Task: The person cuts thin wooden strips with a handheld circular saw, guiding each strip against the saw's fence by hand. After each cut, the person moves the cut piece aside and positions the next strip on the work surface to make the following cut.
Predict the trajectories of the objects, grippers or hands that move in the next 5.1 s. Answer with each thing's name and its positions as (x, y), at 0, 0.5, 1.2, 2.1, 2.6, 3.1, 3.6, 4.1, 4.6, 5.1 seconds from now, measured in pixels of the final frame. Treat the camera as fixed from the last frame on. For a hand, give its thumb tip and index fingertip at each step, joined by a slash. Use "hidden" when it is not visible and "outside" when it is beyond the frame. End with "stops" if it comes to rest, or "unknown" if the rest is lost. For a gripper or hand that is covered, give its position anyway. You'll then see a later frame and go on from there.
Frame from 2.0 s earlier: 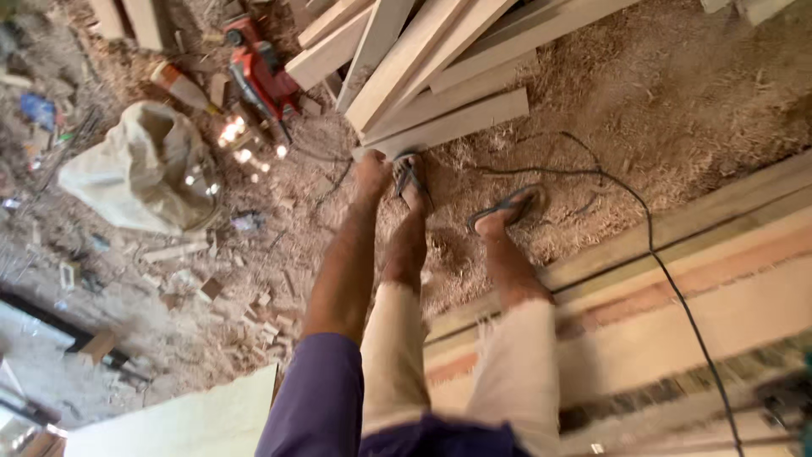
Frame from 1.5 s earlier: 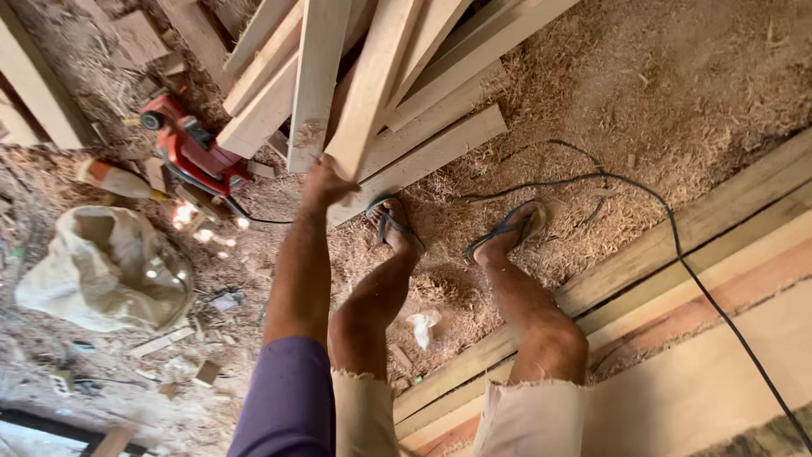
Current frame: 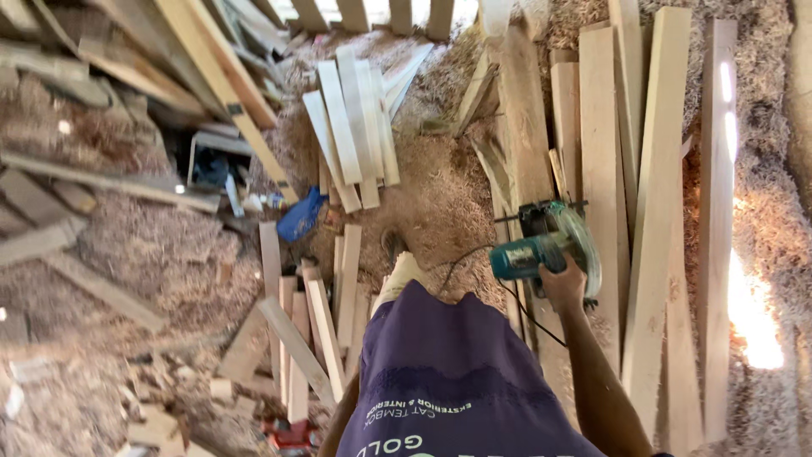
teal handheld circular saw: (548, 251) (551, 263) (537, 287) (527, 297) (521, 304) (508, 246) (460, 128) (454, 127) (447, 128) (442, 115)
pale wooden strip: (358, 325) (349, 196) (460, 91) (469, 90) stops
left hand: (386, 345)/(381, 342) (352, 180)/(361, 191) (448, 75)/(461, 90) (476, 67)/(484, 88) (482, 76)/(472, 87) (475, 72)/(467, 90) (439, 106)/(435, 111) (425, 108)/(415, 116) (420, 102)/(410, 109) (408, 90)/(400, 93)
right hand: (539, 261)/(554, 249) (539, 279)/(550, 269) (523, 309)/(541, 299) (512, 319)/(530, 309) (505, 324)/(514, 311) (484, 257)/(495, 259) (433, 140)/(443, 140) (423, 145)/(437, 131) (412, 142)/(425, 136) (403, 126)/(420, 119)

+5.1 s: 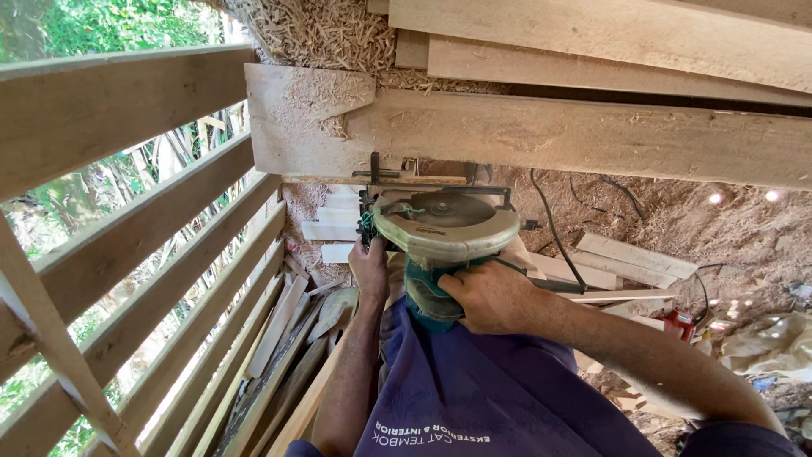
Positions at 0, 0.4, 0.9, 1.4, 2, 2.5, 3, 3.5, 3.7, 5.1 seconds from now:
teal handheld circular saw: (439, 241) (428, 241) (411, 240) (370, 236) (398, 252) (632, 262) (576, 268) (542, 243) (498, 233) (443, 240)
left hand: (378, 236)/(380, 246) (369, 240)/(372, 248) (355, 235)/(360, 247) (320, 228)/(328, 235) (318, 246)/(324, 244) (398, 162)/(384, 162) (388, 181)/(397, 160) (384, 177)/(393, 150) (396, 193)/(370, 180) (385, 239)/(392, 246)
right hand: (459, 315)/(448, 284) (451, 315)/(437, 290) (434, 317)/(423, 294) (390, 308)/(379, 290) (442, 329)/(424, 303) (620, 315)/(632, 288) (577, 326)/(585, 298) (546, 310)/(544, 281) (512, 301)/(507, 275) (466, 319)/(456, 293)

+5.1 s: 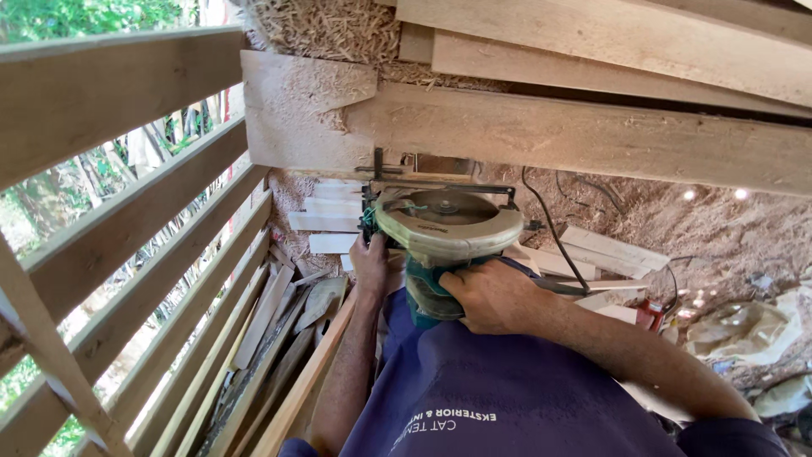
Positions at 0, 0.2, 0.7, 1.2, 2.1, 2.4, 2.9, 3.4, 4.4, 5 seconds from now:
teal handheld circular saw: (441, 236) (435, 236) (416, 239) (391, 238) (387, 237) (631, 245) (697, 307) (703, 270) (711, 281) (705, 295)
pale wooden strip: (393, 168) (393, 168) (393, 168) (393, 168) (391, 169) (390, 169) (347, 250) (349, 275) (387, 193) (393, 168)
left hand: (379, 232)/(386, 239) (373, 235)/(378, 245) (357, 237)/(360, 248) (336, 234)/(343, 238) (305, 235)/(303, 227) (383, 174)/(377, 140) (309, 255)/(303, 221) (312, 173)/(322, 164) (384, 192)/(391, 195) (380, 137)/(380, 146)
right hand: (463, 313)/(454, 288) (459, 311)/(449, 290) (444, 312)/(435, 296) (416, 313)/(407, 296) (416, 310)/(409, 289) (608, 307)/(625, 276) (677, 323)/(685, 321) (680, 294)/(691, 282) (696, 306)/(706, 299) (694, 321)/(707, 314)

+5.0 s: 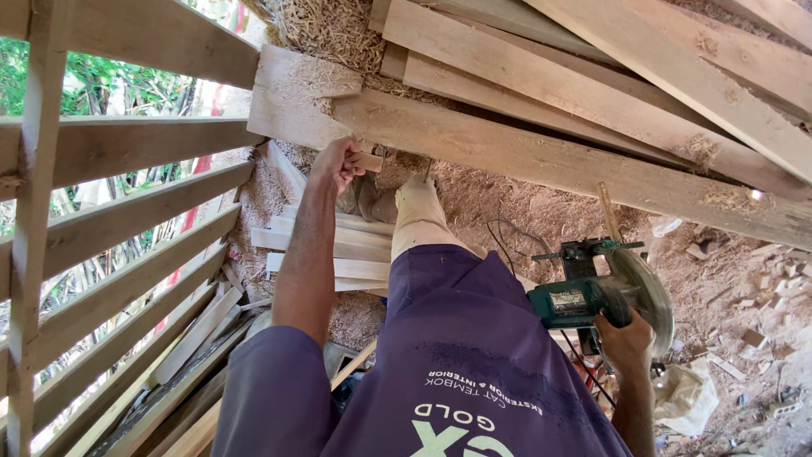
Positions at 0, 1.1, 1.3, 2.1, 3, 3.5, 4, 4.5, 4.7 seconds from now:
teal handheld circular saw: (604, 294) (499, 218) (443, 202) (419, 217) (400, 213) (385, 223) (371, 219) (325, 207) (307, 203)
left hand: (358, 142)/(357, 149) (346, 170)/(349, 182) (368, 203)/(366, 197) (367, 215)/(368, 225) (345, 221)/(346, 229) (330, 223)/(332, 233) (317, 222)/(321, 232) (276, 207)/(281, 217) (255, 199)/(261, 213)
right hand: (598, 316)/(607, 312) (507, 269)/(510, 253) (455, 255)/(452, 234) (433, 267)/(424, 242) (409, 270)/(404, 247) (400, 282)/(391, 258) (385, 282)/(376, 260) (335, 264)/(326, 247) (325, 263)/(314, 246)

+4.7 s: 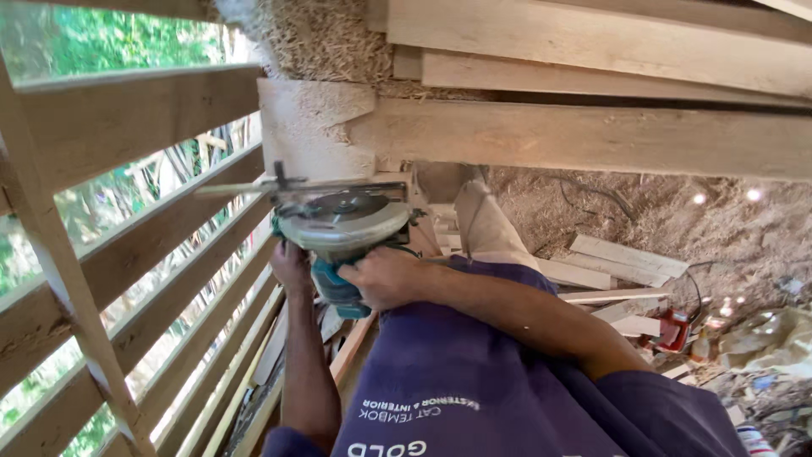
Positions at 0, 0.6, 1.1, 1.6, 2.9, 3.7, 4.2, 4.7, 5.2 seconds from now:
teal handheld circular saw: (340, 234) (608, 246) (658, 296) (596, 241) (453, 229) (424, 238) (398, 240) (350, 235) (477, 217)
pale wooden strip: (395, 175) (391, 183) (398, 195) (393, 181) hidden (392, 174) stops
left hand: (291, 228)/(300, 239) (380, 166)/(393, 182) (390, 206)/(393, 191) (383, 179)/(373, 151) (401, 237)/(408, 255) (372, 248)/(378, 265) (352, 245)/(359, 262) (331, 235)/(322, 240) (378, 207)/(397, 219)
right hand: (370, 295)/(355, 279) (595, 305)/(609, 274) (638, 329)/(649, 320) (599, 297)/(606, 273) (475, 295)/(467, 272) (448, 310)/(438, 286) (423, 306)/(414, 287) (368, 293)/(360, 279) (508, 286)/(500, 249)

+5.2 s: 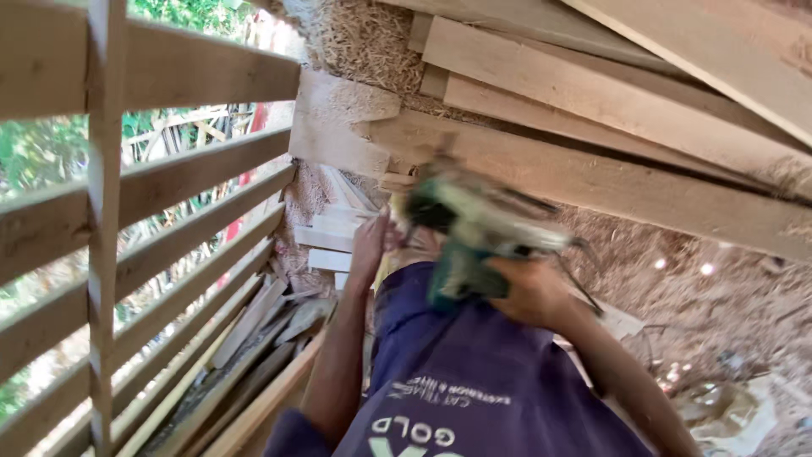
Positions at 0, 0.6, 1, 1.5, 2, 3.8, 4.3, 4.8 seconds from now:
teal handheld circular saw: (472, 231) (594, 180) (599, 143) (582, 140) (556, 153) (624, 128) (624, 120) (624, 111)
pale wooden strip: (397, 180) (385, 192) (360, 228) (392, 280) (496, 370) hidden hidden hidden
pale wooden strip: hidden hidden hidden hidden (531, 323) (531, 323) (538, 320) (570, 358)
left hand: (384, 208)/(397, 224) (405, 203)/(403, 207) (428, 289)/(391, 284) (461, 313)/(434, 313) (480, 357)/(484, 351) (642, 340)/(640, 336) (583, 310)/(565, 329) (596, 341)/(582, 345)
right hand: (489, 297)/(488, 262) (613, 213)/(616, 190) (620, 181)/(621, 164) (603, 167)/(598, 161) (567, 160)/(567, 158) (608, 128)/(614, 111) unknown

